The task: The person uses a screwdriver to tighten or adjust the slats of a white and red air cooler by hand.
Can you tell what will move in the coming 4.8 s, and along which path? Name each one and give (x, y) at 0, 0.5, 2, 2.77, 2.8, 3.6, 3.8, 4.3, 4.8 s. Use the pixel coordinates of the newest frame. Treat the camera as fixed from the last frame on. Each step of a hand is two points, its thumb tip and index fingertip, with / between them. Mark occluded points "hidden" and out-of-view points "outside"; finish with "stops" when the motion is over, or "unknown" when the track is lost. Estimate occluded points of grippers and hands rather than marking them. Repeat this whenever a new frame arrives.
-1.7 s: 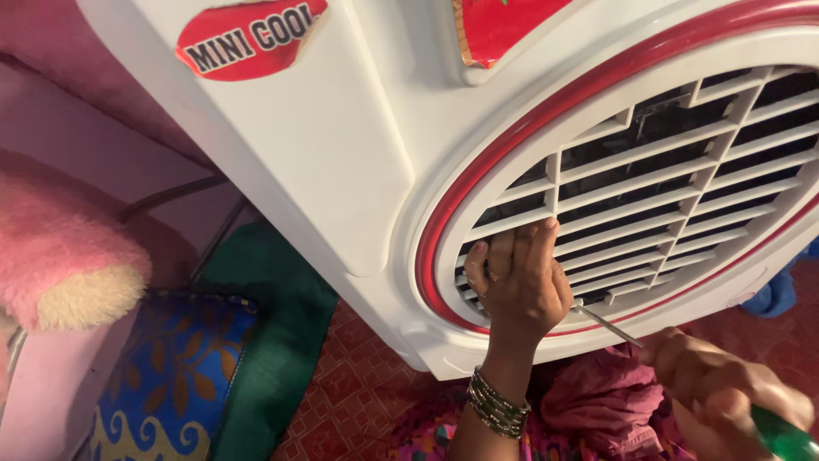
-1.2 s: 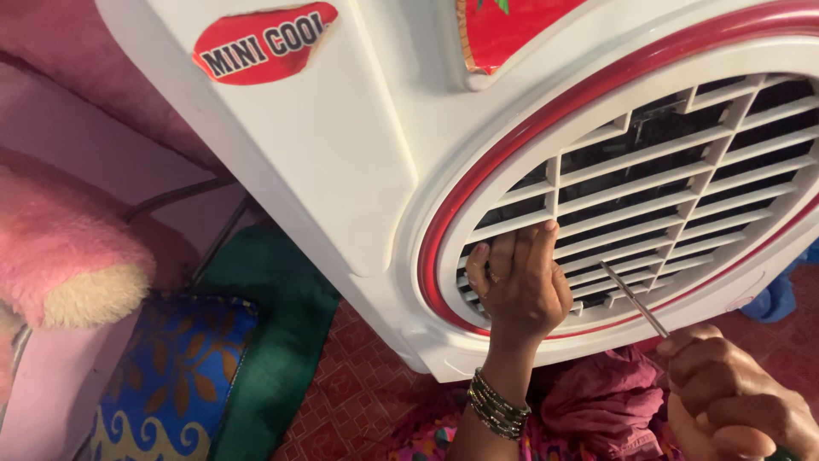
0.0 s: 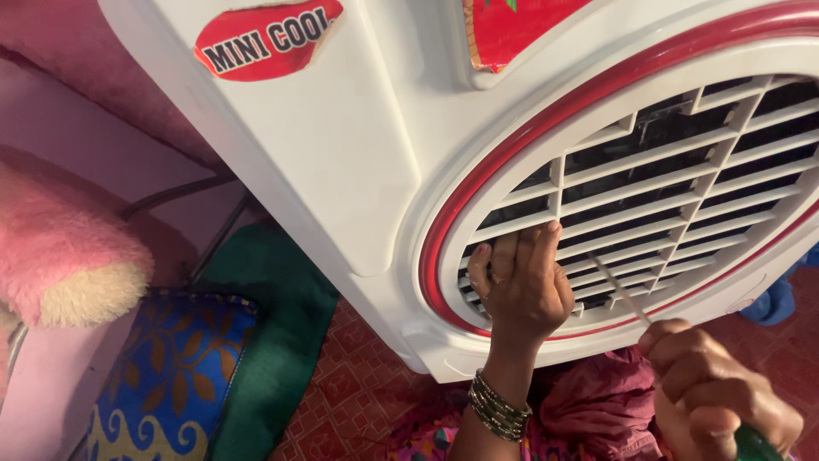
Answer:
green-handled screwdriver: (645, 319) (639, 327) (632, 329) (633, 330) (632, 331) (608, 358) (612, 400) (679, 368) (678, 344)
right hand: (717, 413)/(680, 412) (683, 422)/(662, 416) (683, 424)/(659, 418) (679, 429)/(658, 420) (675, 431)/(655, 419) (578, 436)/(591, 427) (542, 436)/(555, 428) (701, 451)/(716, 446) (731, 458)/(740, 457)

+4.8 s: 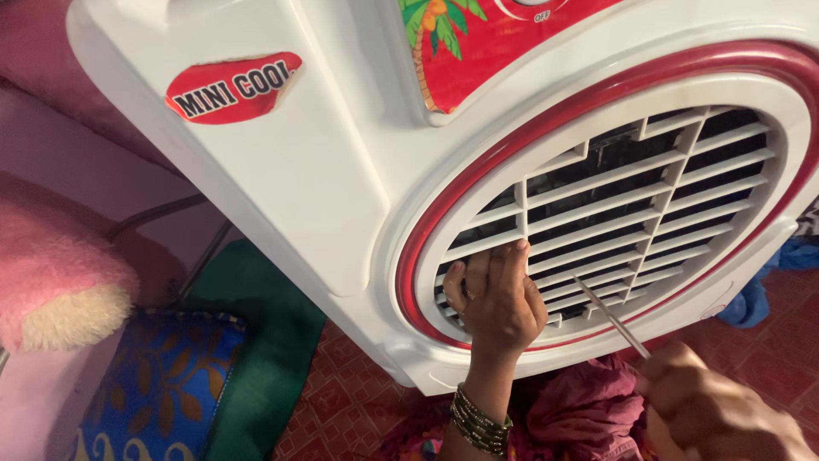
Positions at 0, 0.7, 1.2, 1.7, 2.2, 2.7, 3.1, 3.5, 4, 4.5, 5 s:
green-handled screwdriver: (642, 352) (591, 337) (593, 334) (625, 318) (677, 296) (664, 283) (714, 278) (701, 305) (639, 307) (693, 299) (681, 279)
left hand: (521, 265)/(517, 239) (522, 269)/(519, 241) (519, 266)/(517, 241) (519, 271)/(520, 243) (523, 280)/(522, 252) stops
right hand: (688, 460)/(700, 459) (662, 426)/(635, 427) (653, 414)/(632, 425) (668, 399)/(651, 406) (749, 372)/(721, 388) (722, 357)/(717, 372) (729, 365)/(732, 374) (712, 390)/(714, 388) (684, 416)/(681, 402) (699, 382)/(705, 374) (689, 363)/(699, 362)

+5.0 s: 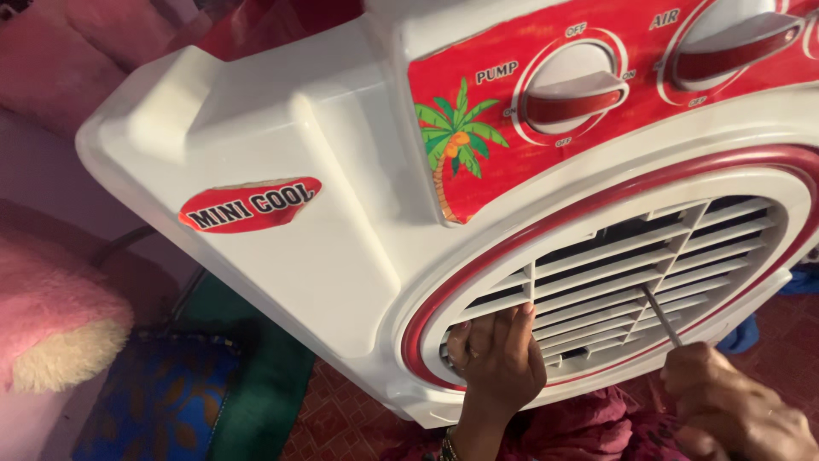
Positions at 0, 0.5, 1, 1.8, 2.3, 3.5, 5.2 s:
green-handled screwdriver: (676, 341) (682, 341) (684, 346) (668, 359) (621, 377) (606, 389) (639, 359)
right hand: (682, 429)/(692, 425) (700, 434)/(702, 431) (700, 443)/(710, 437) outside (697, 418)/(701, 456) outside outside

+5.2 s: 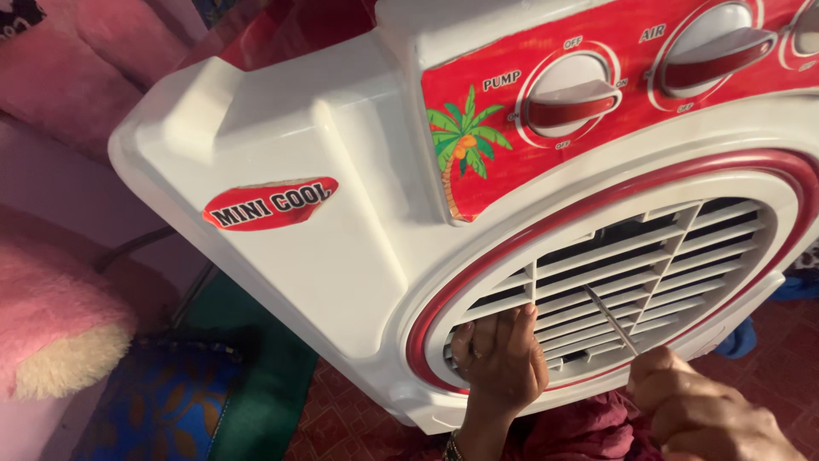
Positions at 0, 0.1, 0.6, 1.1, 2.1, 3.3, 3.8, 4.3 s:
green-handled screwdriver: (635, 351) (637, 355) (628, 373) (617, 378) (637, 364) (668, 354) (698, 343) (702, 339)
right hand: outside/(672, 460) outside outside (656, 368)/(691, 390) outside outside/(710, 451) (703, 439)/(727, 433) (693, 460)/(718, 441)

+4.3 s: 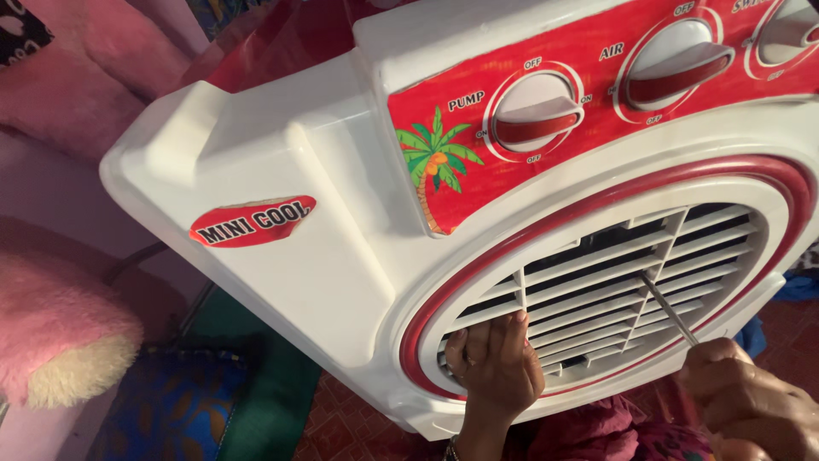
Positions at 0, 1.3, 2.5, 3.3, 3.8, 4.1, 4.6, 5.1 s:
green-handled screwdriver: (692, 341) (652, 341) (604, 384) (687, 335) (678, 345) (707, 326) (720, 327) (728, 344)
right hand: outside/(711, 442) outside/(698, 449) outside (760, 460)/(733, 434) (705, 424)/(726, 428) (761, 444)/(753, 431) (744, 420)/(742, 428) (746, 427)/(755, 434)

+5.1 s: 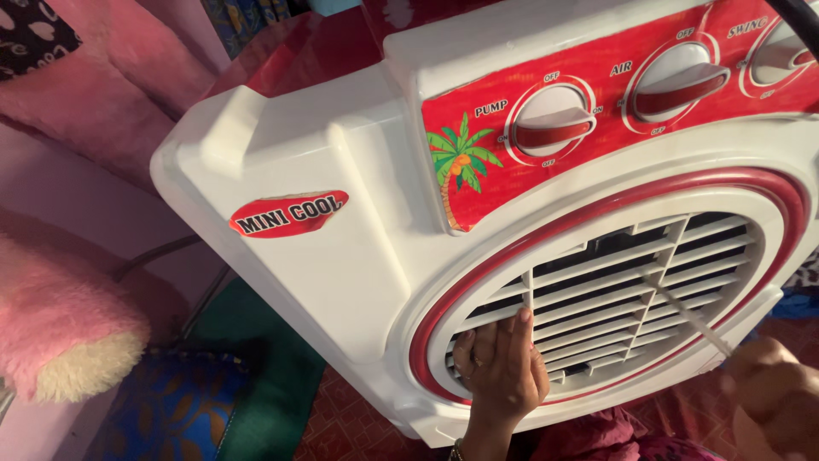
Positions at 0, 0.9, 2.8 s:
green-handled screwdriver: (726, 350) (709, 323) (635, 379)
right hand: (742, 430)/(750, 437) outside outside

